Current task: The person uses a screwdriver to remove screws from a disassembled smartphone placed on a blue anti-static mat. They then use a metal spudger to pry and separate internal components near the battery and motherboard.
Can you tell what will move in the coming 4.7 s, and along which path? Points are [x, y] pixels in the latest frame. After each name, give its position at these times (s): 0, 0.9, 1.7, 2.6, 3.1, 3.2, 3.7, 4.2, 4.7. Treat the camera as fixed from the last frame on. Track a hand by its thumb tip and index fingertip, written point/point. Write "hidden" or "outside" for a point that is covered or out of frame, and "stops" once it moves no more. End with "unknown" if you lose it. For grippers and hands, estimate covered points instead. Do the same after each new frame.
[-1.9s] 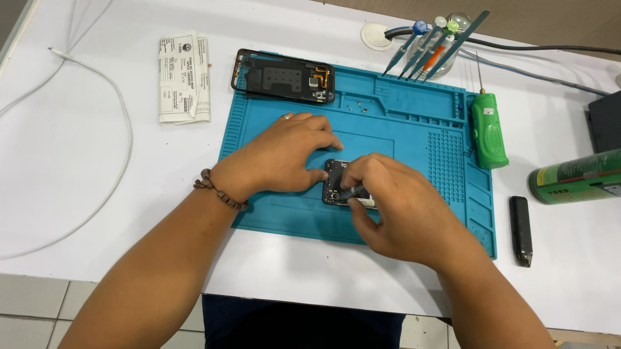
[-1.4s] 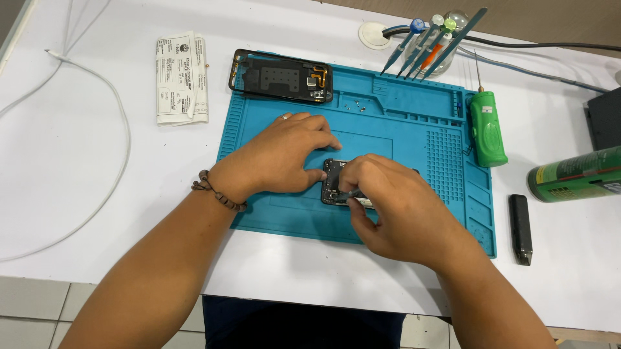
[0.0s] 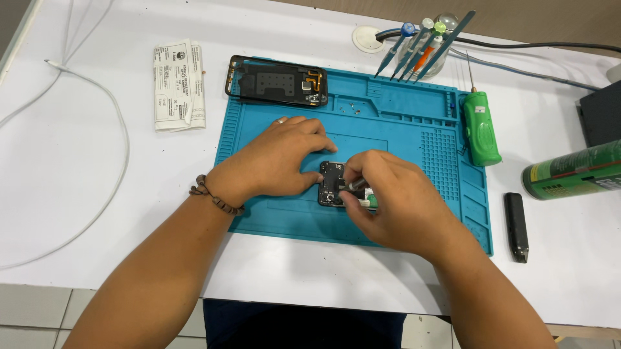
gray precision screwdriver: [356, 184] [417, 135] [360, 175] [330, 194] [345, 185] [339, 194] [340, 192] [345, 186] [346, 187]
left hand: [322, 181]/[335, 154] [343, 124]/[338, 123] [329, 171]/[332, 148] [323, 178]/[324, 155] [323, 178]/[321, 156] stops
right hand: [348, 196]/[354, 182] [406, 133]/[434, 128] [348, 183]/[356, 169] [328, 197]/[322, 190] [330, 187]/[342, 182] [329, 196]/[337, 190] [327, 190]/[334, 189] [329, 184]/[342, 179] [327, 187]/[344, 179]

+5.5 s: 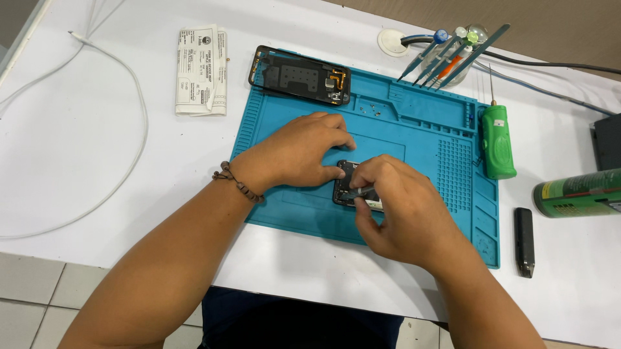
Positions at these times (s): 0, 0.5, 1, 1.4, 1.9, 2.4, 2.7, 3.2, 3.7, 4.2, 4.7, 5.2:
gray precision screwdriver: [360, 192] [362, 191] [362, 190] [367, 187] [383, 181] [378, 181] [382, 179] [427, 150] [438, 147] [448, 134] [438, 138] [443, 139]
left hand: [341, 176]/[342, 154] [341, 176]/[342, 154] [342, 176]/[344, 153] [342, 176]/[343, 154] [341, 168]/[351, 157] [339, 169]/[346, 156] [337, 171]/[349, 166] [361, 142]/[344, 150] [375, 103]/[370, 102] [356, 212]/[368, 149] [352, 214]/[376, 151] [354, 211]/[381, 148]
right hand: [357, 195]/[357, 187] [361, 193]/[358, 186] [356, 195]/[358, 184] [359, 192]/[363, 183] [369, 180]/[382, 171] [362, 182]/[373, 174] [368, 175]/[382, 167] [419, 135]/[444, 136] [425, 134]/[447, 133] [439, 122]/[462, 121] [432, 126]/[453, 120] [437, 128]/[461, 120]

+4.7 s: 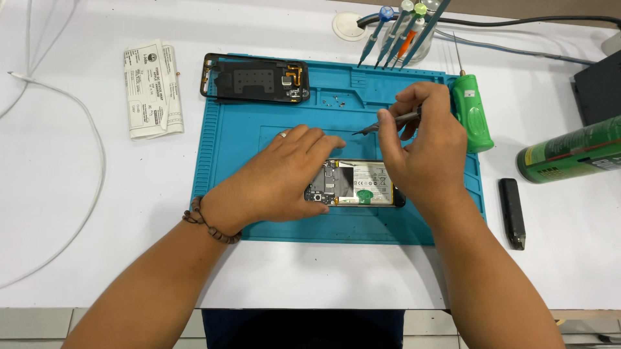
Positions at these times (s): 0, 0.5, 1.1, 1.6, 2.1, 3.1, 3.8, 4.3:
gray precision screwdriver: [393, 122] [398, 123] [350, 145] [347, 162] [339, 162] [331, 163] stops
left hand: [323, 214]/[337, 144] [325, 210]/[342, 141] [307, 206]/[299, 159] stops
right hand: [386, 110]/[404, 102] [389, 112]/[411, 100] [341, 136]/[358, 121] [337, 153]/[354, 136] [330, 151]/[342, 137] [329, 178]/[330, 148] [312, 169]/[335, 153] [319, 172]/[330, 153]

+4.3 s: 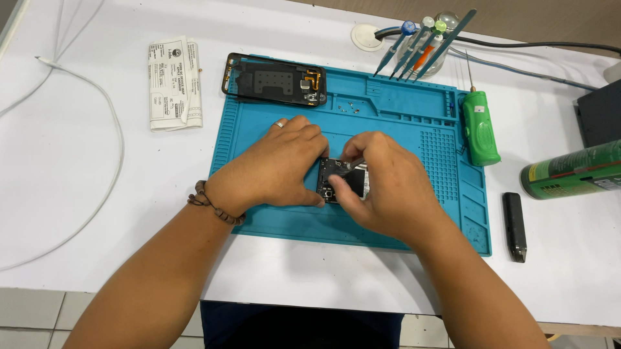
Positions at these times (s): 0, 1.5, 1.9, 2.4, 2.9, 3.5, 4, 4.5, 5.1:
gray precision screwdriver: [352, 166] [346, 171] [354, 166] [354, 167] [355, 166] [377, 154] [415, 133] [383, 153] [365, 151]
left hand: [319, 205]/[315, 163] [319, 206]/[313, 163] [320, 206]/[312, 164] [320, 206]/[312, 165] [321, 206]/[314, 164] [333, 176]/[326, 176] [345, 107]/[343, 104] [336, 193]/[329, 150] [320, 204]/[318, 160]
right hand: [338, 173]/[351, 155] [348, 176]/[344, 159] [340, 168]/[350, 156] [341, 169]/[350, 156] [344, 170]/[349, 156] [368, 156]/[384, 140] [405, 130]/[426, 121] [368, 155]/[380, 138] [356, 153]/[367, 136]

